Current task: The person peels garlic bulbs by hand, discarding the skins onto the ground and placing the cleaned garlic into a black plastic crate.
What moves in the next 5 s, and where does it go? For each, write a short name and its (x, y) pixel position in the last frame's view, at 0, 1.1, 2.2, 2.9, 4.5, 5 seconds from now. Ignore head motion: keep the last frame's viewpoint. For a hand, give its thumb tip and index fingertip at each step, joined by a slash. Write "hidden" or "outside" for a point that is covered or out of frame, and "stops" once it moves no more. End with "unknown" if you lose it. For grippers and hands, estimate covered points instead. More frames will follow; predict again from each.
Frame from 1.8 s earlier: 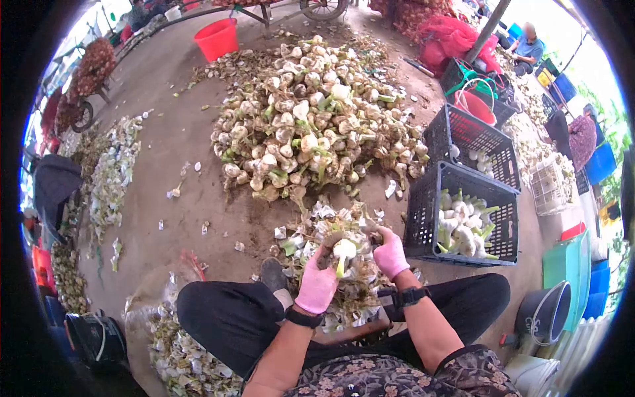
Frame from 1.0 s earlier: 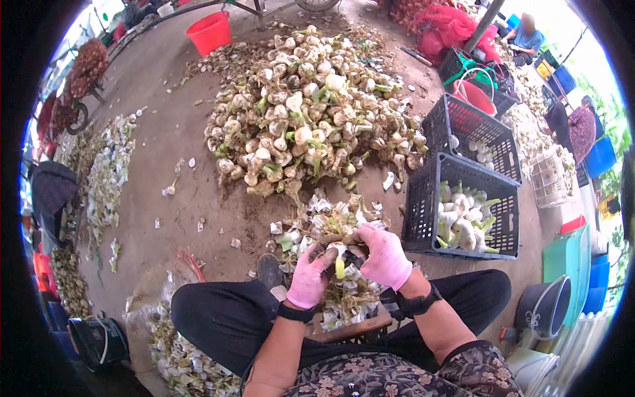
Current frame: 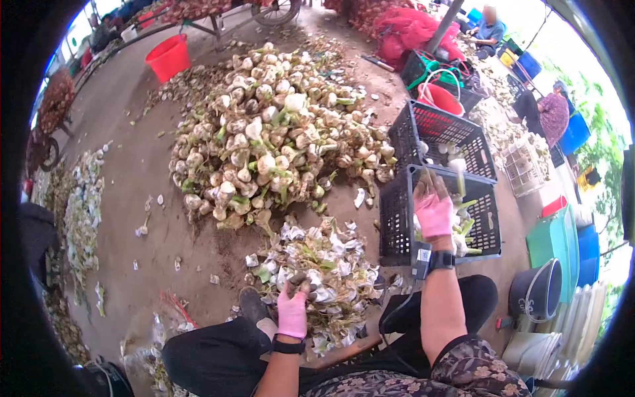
garlic bulb with pale stem: hidden (308, 274) (308, 291) (300, 287) (319, 288) (432, 149)
small dark paring knife: hidden (328, 263) (333, 285) (327, 282) hidden hidden
left hand: (304, 285)/(303, 277) (313, 287)/(299, 268) (291, 285)/(309, 275) (311, 294)/(298, 277) (312, 295)/(312, 281) (309, 285)/(303, 276)
right hand: (438, 180)/(432, 169) (314, 267)/(310, 259) (321, 286)/(321, 279) (330, 281)/(320, 271) (339, 277)/(330, 258) (410, 169)/(404, 157)

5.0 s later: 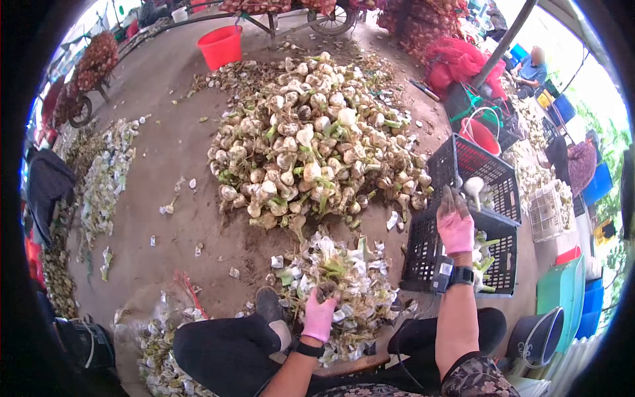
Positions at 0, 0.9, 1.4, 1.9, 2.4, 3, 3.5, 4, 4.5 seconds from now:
garlic bulb with green stem: hidden (321, 275) (330, 296) (331, 290) (338, 293) (349, 296) (343, 300) (350, 302) (462, 251)
small dark paring knife: hidden (349, 268) (353, 279) (358, 293) hidden hidden (360, 302) (369, 307) hidden
left hand: (337, 296)/(332, 286) (325, 293)/(304, 263) (353, 307)/(326, 282) (335, 295)/(324, 278) (349, 304)/(336, 281) (349, 307)/(346, 286) (342, 301)/(346, 290) (345, 301)/(349, 291) (334, 292)/(331, 281)
right hand: (452, 202)/(447, 189) (342, 269)/(339, 262) (342, 286)/(337, 276) (348, 292)/(349, 280) (366, 285)/(360, 272) (374, 291)/(368, 269) (367, 299)/(361, 289) (371, 303)/(363, 284) (441, 263)/(440, 251)

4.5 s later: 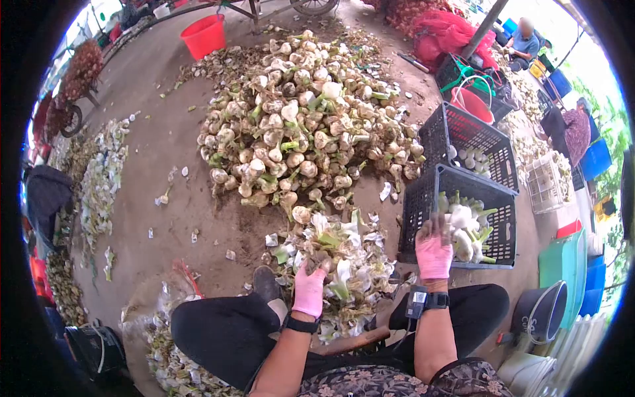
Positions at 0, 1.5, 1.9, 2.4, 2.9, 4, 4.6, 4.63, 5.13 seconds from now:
garlic bulb with short stem: hidden (328, 264) (330, 266) (331, 265) (338, 274) stops
small dark paring knife: hidden hidden (352, 260) (359, 261) (357, 242) (353, 255) (362, 269) (361, 269) hidden
left hand: (326, 265)/(323, 254) (328, 283)/(321, 259) (330, 282)/(324, 260) (313, 265)/(326, 253) (344, 285)/(335, 257) (321, 271)/(341, 265) (350, 285)/(341, 255) (350, 286)/(340, 255) (355, 285)/(335, 251)
right hand: (435, 230)/(433, 218) (329, 258)/(328, 247) (342, 261)/(338, 252) (347, 264)/(344, 259) (358, 245)/(355, 235) (354, 250)/(354, 246) (362, 274)/(344, 263) (361, 274)/(343, 264) (367, 276)/(349, 264)

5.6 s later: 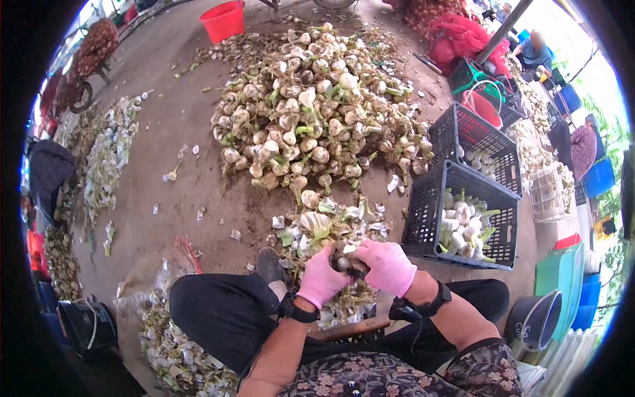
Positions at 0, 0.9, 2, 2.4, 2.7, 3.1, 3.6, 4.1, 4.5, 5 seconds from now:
garlic bulb with short stem: (344, 261) (474, 150) hidden hidden hidden hidden hidden hidden hidden hidden
garlic bulb with muddy skin: hidden hidden (333, 227) (317, 224) (323, 233) (321, 237) (325, 240) (328, 239) (339, 239) (331, 238)
small dark paring knife: hidden hidden hidden hidden (342, 225) (338, 225) (342, 240) (355, 239) (356, 232) (352, 239)
left hand: (353, 275)/(341, 248) (339, 256)/(331, 237) (335, 244)/(320, 218) (324, 239)/(306, 213) (328, 247)/(311, 223) (328, 250)/(313, 230) (330, 253)/(316, 233) (322, 243)/(324, 229) (343, 253)/(333, 229) (341, 251)/(325, 228)
right hand: (364, 266)/(355, 260) (449, 160)/(444, 152) (345, 228)/(338, 216) (327, 228)/(325, 211) (326, 226)/(327, 218) (321, 228)/(327, 216) (333, 240)/(329, 226) (349, 238)/(345, 228) (343, 230)/(342, 223) (341, 237)/(341, 224)

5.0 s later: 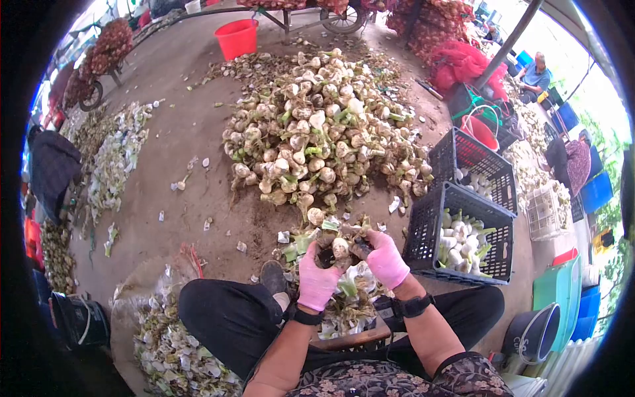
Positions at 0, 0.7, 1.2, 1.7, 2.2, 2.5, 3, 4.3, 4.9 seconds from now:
garlic bulb with muddy skin: (340, 248) (346, 253) (351, 253) (346, 256) (357, 266) (355, 266) (363, 274) (357, 265) (353, 261)
small dark paring knife: (359, 249) hidden hidden (366, 262) (366, 246) (379, 250) (374, 247) hidden hidden
left hand: (349, 259)/(335, 239) (335, 254)/(344, 244) (340, 254)/(345, 240) (341, 266)/(348, 250) (351, 270)/(353, 253) (353, 267)/(352, 250) (364, 274)/(359, 255) (359, 277)/(349, 249) (357, 272)/(349, 251)
right hand: (349, 247)/(349, 236) (372, 243)/(365, 232) (386, 249)/(373, 232) (368, 260)/(359, 249) (371, 243)/(373, 239) (373, 250)/(367, 235) (382, 248)/(370, 241) (392, 255)/(381, 246) (366, 273)/(364, 250)

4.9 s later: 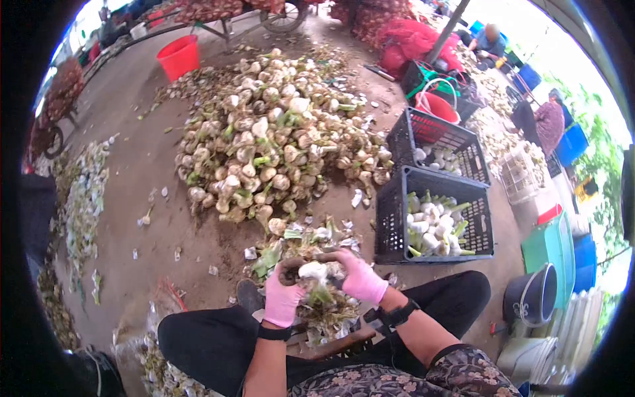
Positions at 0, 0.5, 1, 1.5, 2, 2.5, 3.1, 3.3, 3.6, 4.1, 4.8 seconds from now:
garlic bulb with muddy skin: (314, 272) (440, 161) hidden hidden hidden hidden hidden hidden hidden hidden hidden
large garlic bulb with thick green stem: (277, 226) (277, 226) (273, 225) (289, 261) (303, 270) (302, 267) (299, 270) (296, 268) (304, 269) (313, 268) (309, 273)
left hand: (318, 284)/(306, 263) (309, 278)/(303, 265) (294, 262)/(286, 253) (297, 264)/(283, 254) (315, 279)/(294, 257) (299, 273)/(292, 253) (274, 261)/(299, 254) (299, 271)/(298, 256) (313, 283)/(301, 254) (323, 283)/(306, 253) (305, 277)/(310, 262)
right hand: (330, 281)/(323, 257) (410, 191)/(408, 182) (279, 229)/(276, 215) (300, 268)/(292, 245) (302, 252)/(302, 243) (317, 253)/(314, 241) (320, 257)/(316, 248) (318, 257)/(315, 248) (321, 247)/(319, 240) (332, 266)/(320, 246) (327, 261)/(323, 253)

